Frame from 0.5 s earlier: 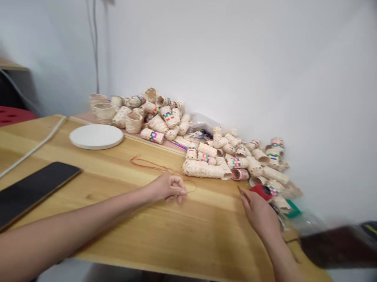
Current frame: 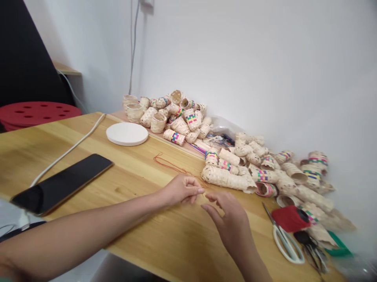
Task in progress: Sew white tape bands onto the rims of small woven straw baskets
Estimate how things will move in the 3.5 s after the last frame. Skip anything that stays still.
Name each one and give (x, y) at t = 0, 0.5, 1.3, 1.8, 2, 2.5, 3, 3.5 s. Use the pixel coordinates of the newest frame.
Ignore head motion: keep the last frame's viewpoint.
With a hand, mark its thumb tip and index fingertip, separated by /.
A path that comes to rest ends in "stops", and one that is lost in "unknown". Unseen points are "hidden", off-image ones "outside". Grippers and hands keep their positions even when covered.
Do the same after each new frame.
length of red thread: (180, 170) (181, 171) (185, 173) (190, 172) stops
left hand: (208, 191)/(198, 195) (206, 184)/(197, 193) (197, 194)/(196, 198) (202, 187)/(200, 196) (202, 191)/(203, 196) (200, 196)/(198, 202) (199, 187)/(197, 193) (198, 189)/(196, 194)
right hand: (207, 209)/(206, 203) (218, 204)/(221, 208) (204, 195)/(201, 204) (210, 188)/(205, 187) (217, 184)/(213, 184) (206, 191)/(200, 191) (201, 192)/(207, 200) (204, 193)/(206, 200)

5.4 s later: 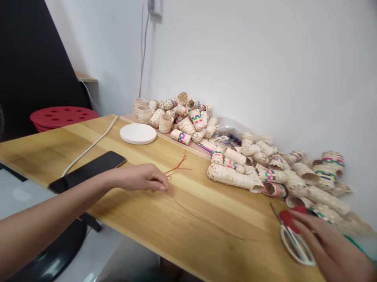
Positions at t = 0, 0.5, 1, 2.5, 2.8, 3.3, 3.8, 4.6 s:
length of red thread: (183, 204) (224, 216) (206, 193) (216, 189) (202, 184) (192, 181) (202, 164) (213, 182)
left hand: (168, 190)/(165, 197) (176, 174)/(178, 175) (179, 172)/(180, 174) (144, 147)/(150, 146) (127, 140)/(129, 143) (198, 136)/(195, 144) (151, 131)/(151, 132) (222, 142)/(234, 122)
right hand: (289, 223)/(283, 216) (265, 189)/(259, 194) (248, 195)/(250, 181) (266, 216)/(265, 222) (269, 217)/(267, 221) (204, 166)/(199, 141) (259, 207)/(261, 219) (219, 147)/(207, 139)

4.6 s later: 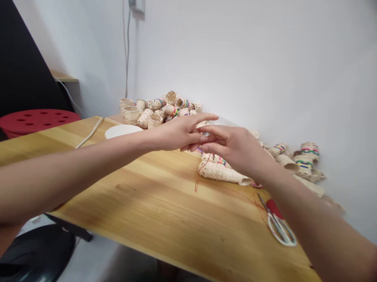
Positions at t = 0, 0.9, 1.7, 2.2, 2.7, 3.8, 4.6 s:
length of red thread: (199, 179) (225, 171) (210, 193) (202, 174) (203, 168) (203, 154) (209, 177)
sewing needle: hidden (219, 87) (223, 78) (215, 64) (210, 57) (210, 87) (195, 78)
right hand: (204, 145)/(192, 137) (216, 97)/(215, 102) (220, 93)/(215, 87) (213, 81)/(206, 77) (208, 73)/(203, 69) (207, 93)/(202, 90) (195, 89)/(186, 85)

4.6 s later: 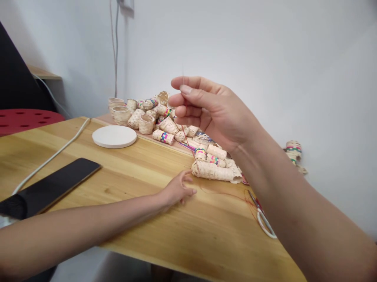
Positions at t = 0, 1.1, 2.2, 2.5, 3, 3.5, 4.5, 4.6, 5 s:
length of red thread: (199, 176) (198, 185) (237, 204) (201, 195) (234, 202) (248, 214) (250, 198) (249, 196) (244, 196)
sewing needle: (183, 78) hidden hidden hidden hidden (315, 107) (278, 69) (279, 69) (284, 69)
left hand: (198, 192)/(194, 174) (181, 185)/(181, 181) (191, 182)/(191, 174) (190, 180)/(191, 174) (162, 167)/(171, 160) (184, 168)/(191, 165) (258, 169)/(259, 151) (257, 167)/(259, 153) (257, 166)/(250, 168)
right hand: (183, 90)/(174, 85) (212, 186)/(211, 186) (191, 170)/(190, 173) (194, 169)/(194, 173) (283, 140)/(283, 139) (296, 118)/(296, 116) (265, 86)/(262, 88) (265, 86)/(263, 88) (267, 86)/(269, 89)

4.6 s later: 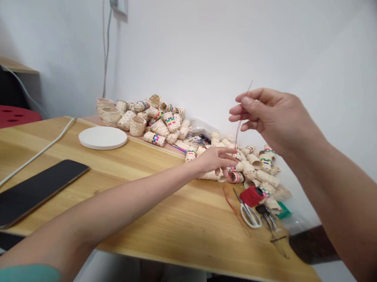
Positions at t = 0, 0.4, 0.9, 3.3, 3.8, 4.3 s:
length of red thread: (231, 188) (227, 188) (224, 187) (139, 158) (175, 178) (229, 207)
left hand: (238, 164)/(240, 153) (238, 163)/(232, 166) (224, 166)/(220, 167) (111, 139)/(116, 137) (153, 173)/(157, 173) (210, 199)/(207, 200)

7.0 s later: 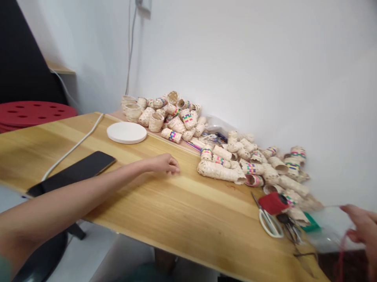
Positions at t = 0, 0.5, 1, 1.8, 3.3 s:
length of red thread: (239, 188) (312, 268) (212, 189) (211, 190) (240, 201)
left hand: (181, 174)/(177, 176) (284, 205)/(289, 202) (168, 168)/(163, 173) (169, 171)/(165, 177) (203, 170)/(210, 162)

